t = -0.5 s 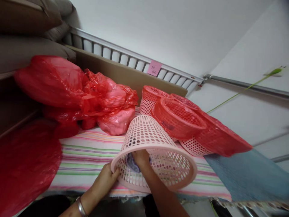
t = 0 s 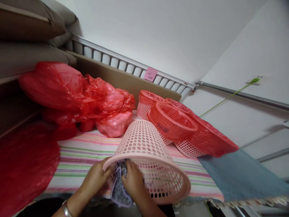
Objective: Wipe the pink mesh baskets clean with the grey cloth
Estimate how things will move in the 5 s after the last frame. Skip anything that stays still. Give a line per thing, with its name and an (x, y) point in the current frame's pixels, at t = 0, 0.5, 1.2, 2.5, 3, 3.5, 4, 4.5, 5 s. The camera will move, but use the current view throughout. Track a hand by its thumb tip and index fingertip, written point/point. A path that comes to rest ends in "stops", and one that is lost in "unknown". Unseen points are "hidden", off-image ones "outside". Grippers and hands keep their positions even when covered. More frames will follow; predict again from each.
pink mesh basket without liner: (145, 160) (143, 154) (146, 159) (148, 159) (149, 157) (144, 152) (143, 154) (144, 152) (149, 153)
grey cloth with purple edging: (120, 186) (130, 154) (120, 190) (124, 190) (127, 173) (129, 159) (125, 187) (128, 174) (130, 163)
left hand: (111, 167)/(116, 166) (112, 165)/(113, 163) (121, 170)/(121, 170) (121, 168)/(120, 172) (116, 169)/(119, 173) (112, 165)/(114, 168) (111, 166)/(114, 169) (114, 167)/(116, 166) (125, 169)/(124, 174)
right hand: (126, 174)/(126, 161) (128, 143)/(130, 140) (127, 190)/(125, 176) (132, 189)/(130, 177) unknown

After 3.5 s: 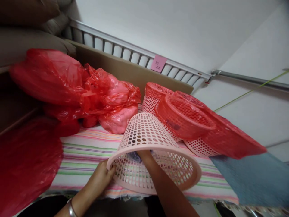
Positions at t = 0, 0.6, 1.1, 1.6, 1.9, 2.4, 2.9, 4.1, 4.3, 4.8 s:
pink mesh basket without liner: (151, 152) (150, 155) (151, 152) (156, 153) (161, 164) (153, 153) (154, 152) (154, 155) (154, 155) (151, 153)
grey cloth with purple edging: (134, 157) (130, 187) (133, 172) (136, 161) (130, 190) (133, 171) (136, 156) (140, 155) (134, 173) (133, 167)
left hand: (116, 165)/(118, 168) (115, 166)/(119, 169) (118, 167)/(120, 165) (130, 169)/(129, 174) (125, 170)/(130, 171) (116, 167)/(120, 170) (128, 172)/(127, 177) unknown
right hand: (133, 140)/(134, 136) (135, 179)/(134, 166) unknown

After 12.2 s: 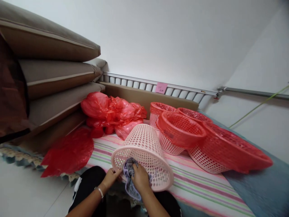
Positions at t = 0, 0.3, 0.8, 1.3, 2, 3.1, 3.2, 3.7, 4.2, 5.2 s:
pink mesh basket without liner: (143, 156) (145, 157) (146, 155) (146, 152) (148, 153) (145, 152) (146, 152) (148, 152) (146, 156) (148, 154)
grey cloth with purple edging: (131, 178) (131, 177) (133, 166) (128, 173) (141, 151) (130, 169) (130, 163) (139, 153) (129, 174) hidden
left hand: (125, 168)/(122, 178) (125, 171)/(124, 178) (127, 164)/(125, 171) (125, 163)/(124, 170) (127, 164)/(127, 170) (125, 163)/(125, 170) (125, 163)/(125, 170) (126, 164)/(125, 170) (123, 163)/(121, 168) (128, 169)/(127, 177)
right hand: (135, 175)/(133, 166) (135, 175)/(133, 165) (138, 161)/(136, 155) (132, 170)/(131, 162) (142, 141)/(140, 139) (133, 166)/(133, 159) (134, 159)/(134, 152) (140, 142)/(140, 141) (134, 175)/(133, 165) unknown

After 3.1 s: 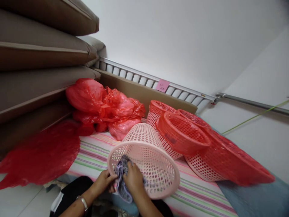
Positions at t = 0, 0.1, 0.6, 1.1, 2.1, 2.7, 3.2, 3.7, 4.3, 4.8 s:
pink mesh basket without liner: (144, 159) (144, 159) (146, 159) (145, 166) (146, 160) (145, 162) (147, 162) (145, 162) (144, 165) (147, 164)
grey cloth with purple edging: (123, 177) (123, 170) (134, 156) (122, 186) hidden (125, 187) (137, 163) (128, 179) (128, 170) (134, 164)
left hand: (119, 173)/(117, 180) (119, 172)/(117, 179) (119, 173)/(117, 180) (116, 174)/(112, 179) (121, 180)/(119, 187) (121, 180)/(118, 189) (119, 178)/(118, 183) (118, 177)/(116, 192) (112, 173)/(109, 181) (122, 179)/(121, 185)
right hand: (127, 174)/(127, 165) (129, 165)/(129, 156) (136, 144)/(136, 142) (128, 187)/(127, 174) unknown

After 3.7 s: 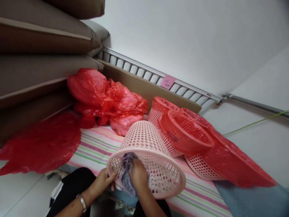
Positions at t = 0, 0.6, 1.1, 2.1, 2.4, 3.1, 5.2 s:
pink mesh basket without liner: (146, 158) (144, 161) (147, 160) (148, 159) (149, 160) (143, 159) (148, 151)
grey cloth with purple edging: (127, 172) (128, 165) (134, 158) (135, 159) (135, 159) (126, 172) (129, 162)
left hand: (118, 171)/(116, 184) (113, 166)/(109, 174) (122, 173)/(120, 179) (119, 169)/(120, 171) (124, 178)/(122, 185) (114, 168)/(116, 169) (118, 173)/(121, 161)
right hand: (132, 168)/(133, 159) (131, 152)/(131, 147) (135, 144)/(135, 141) unknown

